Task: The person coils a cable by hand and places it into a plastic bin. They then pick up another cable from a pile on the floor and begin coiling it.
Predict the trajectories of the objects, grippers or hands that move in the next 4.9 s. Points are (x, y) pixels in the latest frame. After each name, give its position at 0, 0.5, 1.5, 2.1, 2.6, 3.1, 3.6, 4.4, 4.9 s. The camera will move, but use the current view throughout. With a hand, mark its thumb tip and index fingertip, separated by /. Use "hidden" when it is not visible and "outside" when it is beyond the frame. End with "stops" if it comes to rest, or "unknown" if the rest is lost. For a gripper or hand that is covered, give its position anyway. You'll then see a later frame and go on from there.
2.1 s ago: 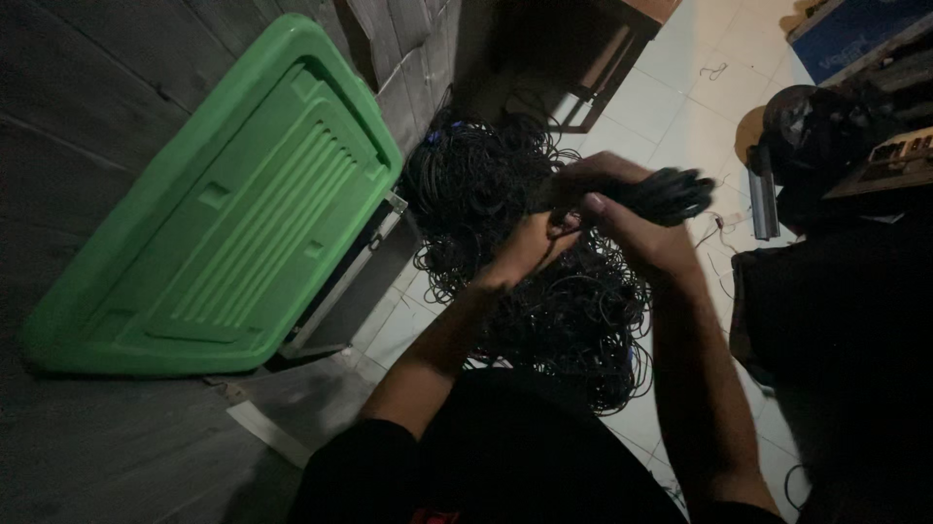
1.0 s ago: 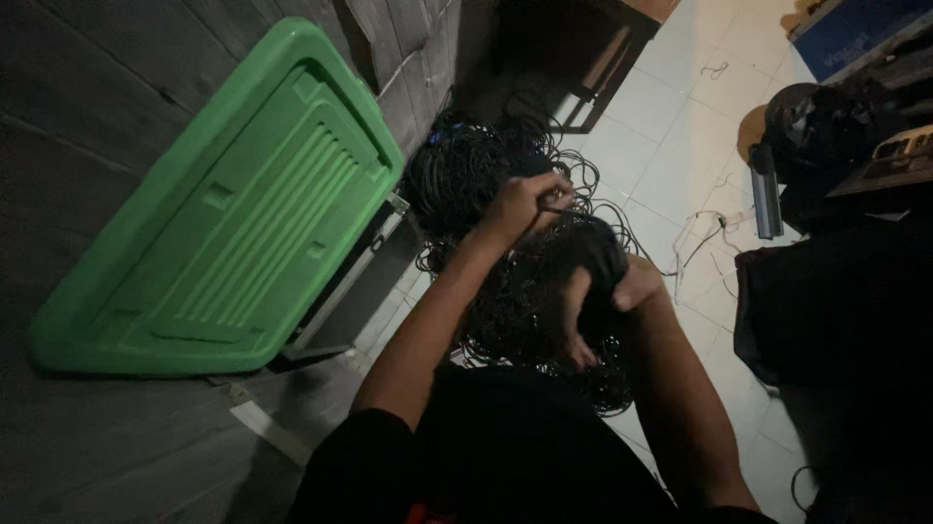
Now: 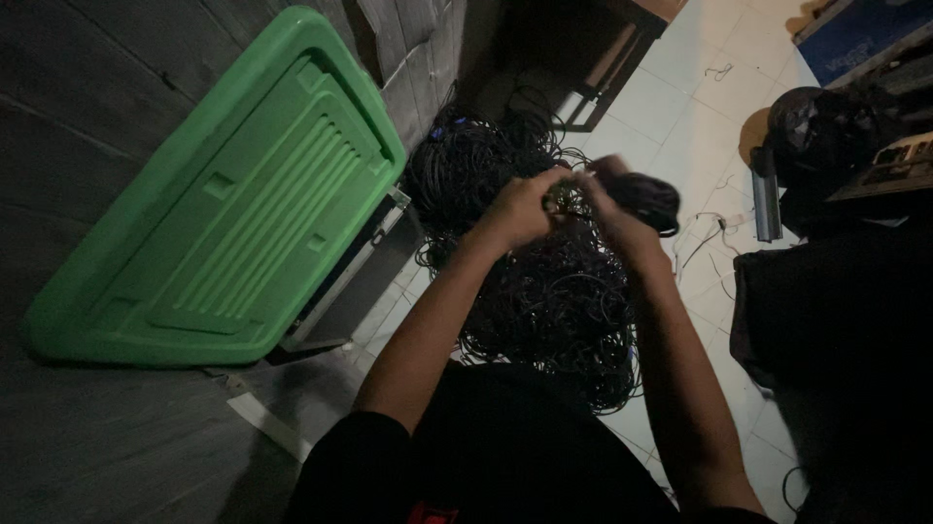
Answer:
coiled black cable: (639, 201) (555, 301) (631, 188) (566, 308) (599, 279) (698, 161) (614, 199) (630, 230) (666, 173)
left hand: (570, 218)/(574, 179) (560, 209)/(570, 210) (534, 231)/(544, 252) (599, 210)/(615, 215) (591, 238)/(594, 251) (542, 212)/(543, 228) (606, 140)/(596, 144) (590, 175)/(591, 196) (524, 245)/(525, 260)
right hand: (583, 176)/(585, 174) (565, 262)/(525, 330) (563, 197)/(572, 194) (576, 277)/(535, 331) (611, 304)/(555, 311) (662, 162)/(623, 165) (591, 205)/(592, 226) (642, 221)/(566, 223) (569, 191)/(567, 152)

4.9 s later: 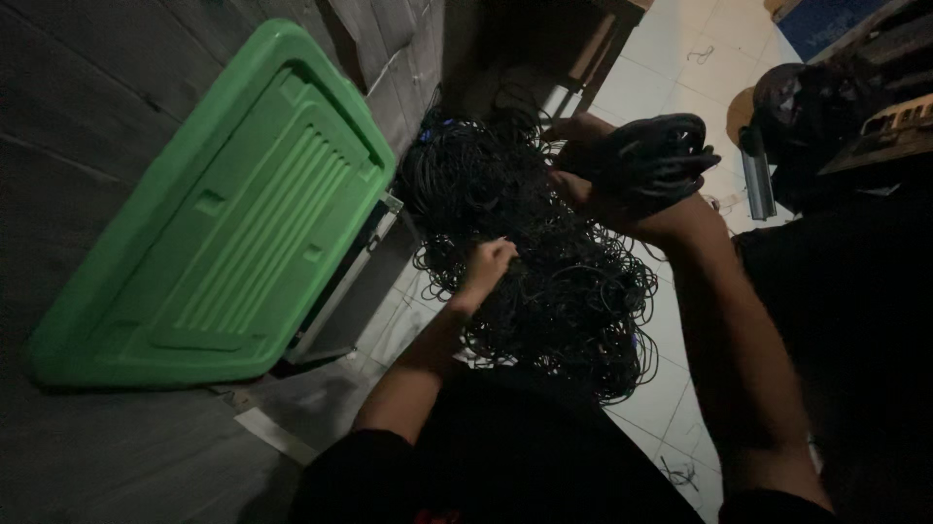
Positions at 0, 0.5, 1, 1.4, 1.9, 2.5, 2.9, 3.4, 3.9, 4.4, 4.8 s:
coiled black cable: (649, 160) (605, 202) (584, 258) (659, 156) (606, 214) (591, 251) (630, 199) (652, 162) (580, 239) (579, 271) (637, 244)
left hand: (515, 243)/(517, 257) (456, 104)/(473, 120) (526, 129)/(535, 151) (541, 175)/(541, 196) (490, 143)/(500, 163) (540, 172)/(549, 189) (549, 196)/(552, 211) (527, 239)/(519, 251) (528, 176)/(515, 137) (498, 176)/(469, 126) (510, 191)/(495, 170)
right hand: (548, 187)/(545, 147) (579, 181)/(564, 222) (608, 238)/(555, 261) (680, 142)/(599, 119) (548, 235)/(564, 233) (615, 236)/(530, 275) (690, 167)/(562, 198) (530, 180)/(530, 140) (546, 229)/(545, 238) (587, 248)/(527, 302) (658, 213)/(573, 233)

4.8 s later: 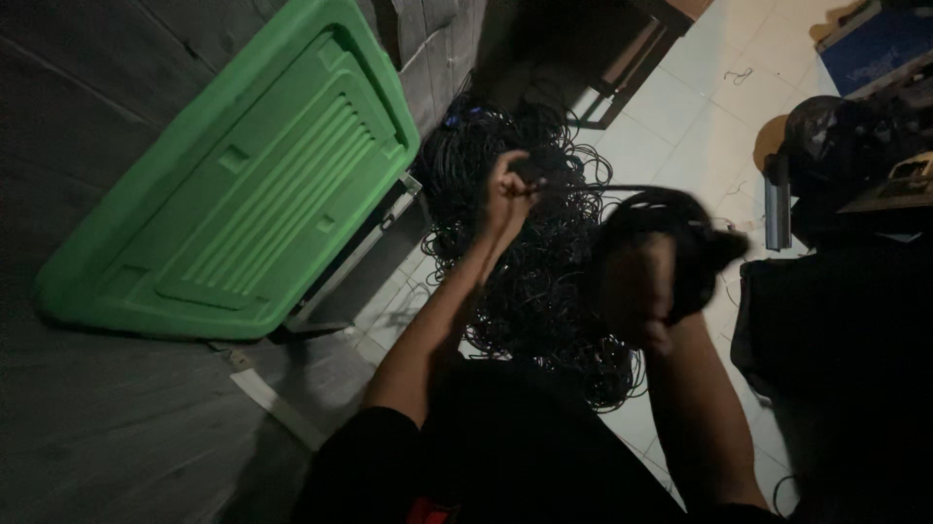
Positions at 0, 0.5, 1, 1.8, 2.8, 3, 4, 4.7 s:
coiled black cable: (663, 255) (747, 144) (589, 243) (674, 191) (573, 286) (559, 312) (726, 165) (561, 349)
left hand: (537, 187)/(524, 163) (507, 181)/(501, 191) (581, 143)/(569, 138) (600, 193)/(598, 202) (606, 200)/(589, 181) (605, 194)/(589, 194) (550, 227)/(518, 237) (450, 115)/(451, 131)
right hand: (699, 226)/(607, 235) (816, 157)/(761, 95) (548, 241)/(552, 259) (759, 154)/(609, 163) (572, 246)/(536, 304) (588, 257)/(531, 302) (646, 141)/(654, 120) (574, 294)/(537, 336)

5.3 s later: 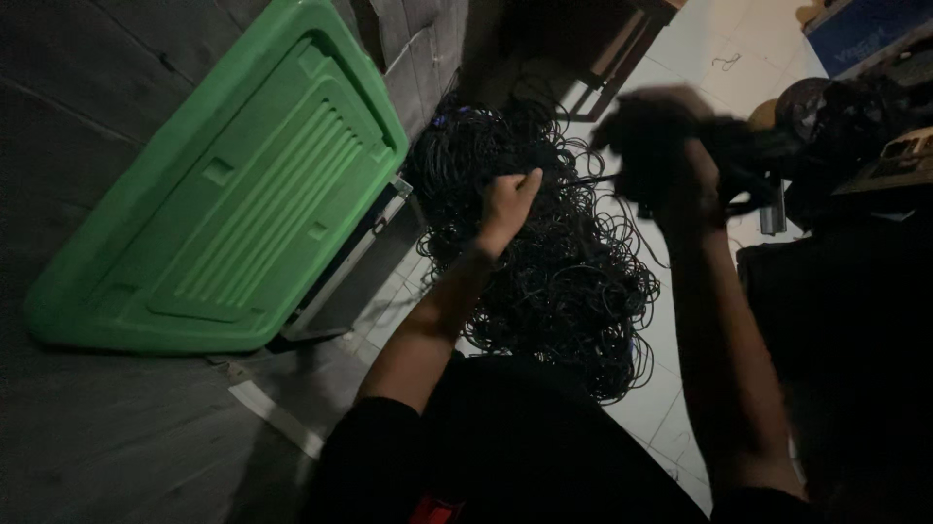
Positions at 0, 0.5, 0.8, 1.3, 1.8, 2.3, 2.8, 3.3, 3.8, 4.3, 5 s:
coiled black cable: (685, 157) (610, 191) (569, 260) (633, 228) (770, 131) (655, 173) (592, 255) (661, 171) (723, 143) (595, 227) (612, 244)
left hand: (539, 170)/(519, 201) (557, 149)/(535, 187) (569, 153)/(543, 190) (550, 168)/(539, 204) (517, 209)/(501, 240) (486, 113)/(461, 156) (546, 133)/(530, 170) (562, 191)/(551, 207) (493, 218)/(478, 245) (465, 72)/(482, 110) (565, 232)/(573, 253)
right hand: (672, 134)/(626, 116) (568, 193)/(570, 219) (580, 218)/(531, 275) (661, 193)/(562, 213) (659, 143)/(682, 32) (587, 170)/(584, 170) (622, 206)/(521, 256) (756, 152)/(577, 140) (609, 121)/(638, 66) (555, 215)/(555, 214) (671, 197)/(598, 211)

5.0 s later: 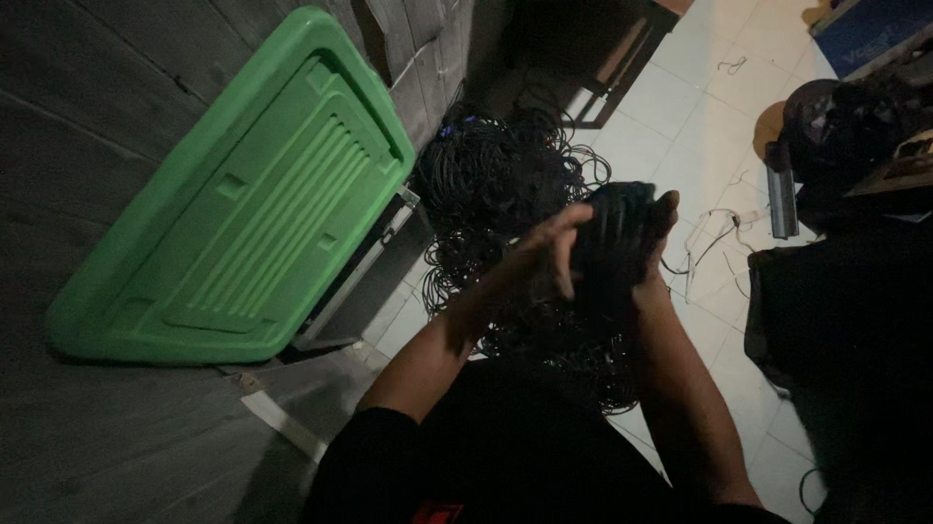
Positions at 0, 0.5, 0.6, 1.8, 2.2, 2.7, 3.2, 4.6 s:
coiled black cable: (615, 250) (673, 206) (673, 207) (597, 316) (601, 324) (586, 326) (572, 345) (741, 509)
left hand: (568, 239)/(577, 260) (582, 255)/(583, 246) (573, 250)/(570, 244) (587, 267)/(605, 283) (597, 267)/(613, 290) (605, 273)/(610, 303) (616, 299)/(600, 322) (802, 466)/(773, 482)
right hand: (674, 203)/(601, 218) (638, 175)/(605, 171) (620, 175)/(608, 175) (642, 279)/(563, 274) (660, 295)/(581, 269) (642, 306)/(546, 298) (630, 332)/(576, 304) outside/(764, 494)

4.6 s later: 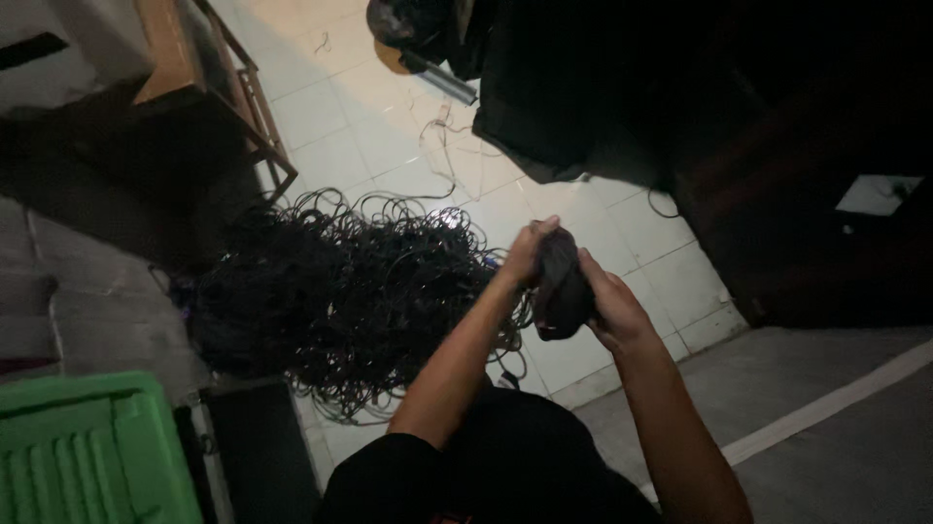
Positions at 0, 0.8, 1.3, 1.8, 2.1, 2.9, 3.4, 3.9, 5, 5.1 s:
coiled black cable: (561, 284) (546, 197) (592, 131) (671, 80) (653, 57) outside outside outside outside outside
left hand: (556, 218)/(566, 242) (514, 146)/(528, 155) (555, 93)/(572, 80) (624, 61)/(631, 50) (644, 50)/(612, 27) outside outside outside outside outside
right hand: (586, 247)/(553, 262) (553, 202)/(576, 165) (603, 132)/(616, 97) (686, 76)/(689, 38) (668, 49)/(665, 15) outside outside outside outside outside

